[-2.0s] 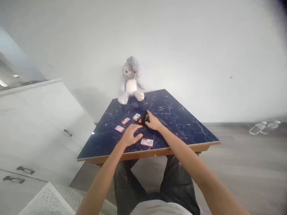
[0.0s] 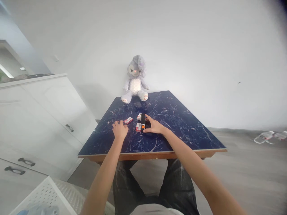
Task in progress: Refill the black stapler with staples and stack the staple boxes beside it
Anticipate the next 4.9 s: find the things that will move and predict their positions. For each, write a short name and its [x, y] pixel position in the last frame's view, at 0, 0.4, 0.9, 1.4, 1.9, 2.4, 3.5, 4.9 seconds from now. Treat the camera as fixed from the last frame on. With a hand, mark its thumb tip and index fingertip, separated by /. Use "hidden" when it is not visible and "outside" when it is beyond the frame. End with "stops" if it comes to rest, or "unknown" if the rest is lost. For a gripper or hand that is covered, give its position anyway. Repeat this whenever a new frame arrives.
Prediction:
red and white staple box: [128, 127] [131, 126] [132, 127] [133, 126] [138, 125] [139, 126] stops
red and white staple box: [129, 121] [134, 119] [134, 119] [134, 119] [134, 119] [134, 119] [133, 120] [138, 124]
left hand: [124, 125]/[124, 121] [132, 129]/[137, 123] [133, 128]/[134, 123] [135, 126]/[136, 126] [137, 127]/[139, 124] [138, 131]/[139, 124] [133, 122]/[132, 119] [142, 131]/[139, 118]

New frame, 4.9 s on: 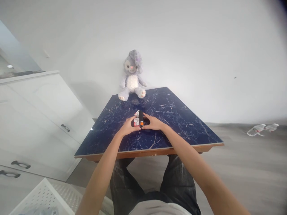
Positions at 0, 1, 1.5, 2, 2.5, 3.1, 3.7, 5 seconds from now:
black stapler with orange end: [141, 119] [141, 119] [141, 120] [141, 120] [151, 111] [172, 104] stops
red and white staple box: [137, 127] [137, 127] [137, 127] [136, 127] [147, 117] [168, 110] stops
red and white staple box: [137, 125] [137, 125] [137, 125] [137, 125] [147, 115] [168, 108] stops
red and white staple box: [136, 122] [136, 121] [137, 123] [137, 122] [146, 113] [167, 106] stops
small white patterned staple box: [137, 113] [136, 113] [136, 116] [136, 117] [145, 109] [166, 102] stops
left hand: [140, 128]/[137, 116] [133, 111]/[139, 114] [134, 115]/[136, 113] [139, 129]/[136, 119] [149, 120]/[145, 112] [170, 112]/[165, 105] [129, 112]/[126, 107] [138, 118]/[138, 112]
right hand: [143, 129]/[142, 112] [143, 129]/[142, 112] [143, 129]/[142, 112] [143, 128]/[142, 113] [153, 119]/[152, 111] [173, 113]/[175, 104] [175, 110]/[173, 110] [146, 117]/[146, 106]

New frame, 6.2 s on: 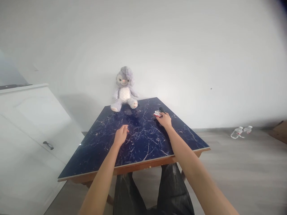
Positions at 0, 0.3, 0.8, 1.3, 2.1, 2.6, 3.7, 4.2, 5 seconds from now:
black stapler with orange end: [162, 111] [154, 112] [119, 123] [111, 129] [112, 132] [113, 132] [113, 133] [111, 134] [111, 136]
red and white staple box: [157, 115] [150, 117] [114, 128] [108, 129] [107, 129] [109, 129] [108, 129] [107, 130] [105, 127]
small white patterned staple box: [157, 112] [149, 114] [115, 124] [108, 126] stops
left hand: [126, 127]/[129, 126] [130, 129]/[131, 128] [111, 129]/[113, 129] [104, 130]/[106, 128] [106, 130]/[106, 127] [107, 130]/[108, 126] [107, 130]/[103, 127] [106, 131]/[106, 129] [103, 129]/[102, 126]
right hand: [158, 117]/[160, 114] [150, 120]/[152, 117] [113, 132]/[115, 125] [118, 131]/[116, 119] [121, 132]/[120, 127] [125, 131]/[121, 127] [130, 130]/[127, 128] [130, 132]/[124, 131] [128, 128]/[126, 127]

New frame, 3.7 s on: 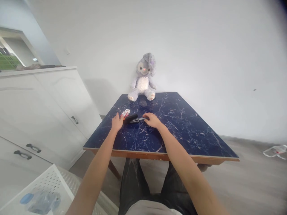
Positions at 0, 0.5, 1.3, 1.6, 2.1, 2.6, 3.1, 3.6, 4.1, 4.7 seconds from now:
red and white staple box: [124, 115] [124, 116] [122, 113] [126, 113] [133, 120] [135, 120] [133, 120] [131, 117] stops
left hand: [123, 116]/[119, 113] [122, 117]/[122, 115] [120, 114]/[120, 111] [123, 115]/[123, 112] [129, 119]/[130, 116] [130, 121]/[131, 117] [129, 119]/[129, 117] [127, 118]/[126, 115] stops
right hand: [145, 120]/[142, 118] [145, 122]/[139, 120] [144, 118]/[141, 117] [145, 114]/[142, 114] [137, 119]/[136, 118] [138, 118]/[138, 118] [137, 119]/[138, 122] [139, 117]/[139, 121] [140, 116]/[141, 120] [143, 113]/[142, 112]

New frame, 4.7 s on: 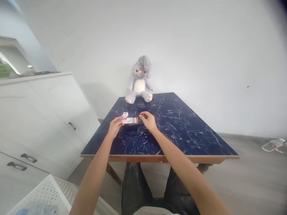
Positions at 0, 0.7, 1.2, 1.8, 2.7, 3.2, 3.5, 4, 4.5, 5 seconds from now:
red and white staple box: [129, 121] [131, 121] [132, 121] [134, 120] [132, 122] [131, 121] [132, 122] [134, 121] [138, 119] [147, 115]
left hand: [124, 120]/[123, 117] [127, 122]/[126, 120] [127, 122]/[126, 120] [128, 123]/[127, 121] [129, 124]/[128, 121] [128, 123]/[128, 120] [129, 124]/[129, 121] [131, 126]/[130, 122] [131, 125]/[129, 126] [129, 125]/[127, 119]
right hand: [141, 115]/[140, 115] [138, 118]/[137, 118] [139, 119]/[140, 118] [142, 116]/[140, 116] [137, 120]/[136, 117] [139, 117]/[136, 115] [137, 118]/[137, 118] [136, 121]/[136, 118] [137, 123]/[137, 117] [147, 118]/[148, 114]

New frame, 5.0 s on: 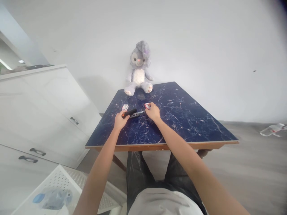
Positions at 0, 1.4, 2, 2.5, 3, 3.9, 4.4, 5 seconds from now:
black stapler with orange end: [130, 113] [146, 121] [146, 117] stops
red and white staple box: [148, 106] [139, 109] [140, 117] [140, 117] [141, 117] [141, 116] [141, 116] [137, 120]
small white patterned staple box: [125, 107] [125, 107] [127, 107] [138, 108] [140, 109] [141, 110] [141, 111] hidden
left hand: [129, 117]/[128, 111] [135, 114]/[137, 113] [130, 108]/[128, 106] [138, 106]/[139, 109] [140, 121]/[139, 112] [139, 106]/[141, 108] [141, 110]/[142, 109] [142, 110]/[144, 111]
right hand: [147, 109]/[148, 105] [139, 110]/[137, 104] [148, 103]/[146, 107] [148, 104]/[145, 106] [148, 105]/[145, 107] [147, 105]/[145, 105] [146, 104]/[143, 109] [146, 104]/[143, 109]

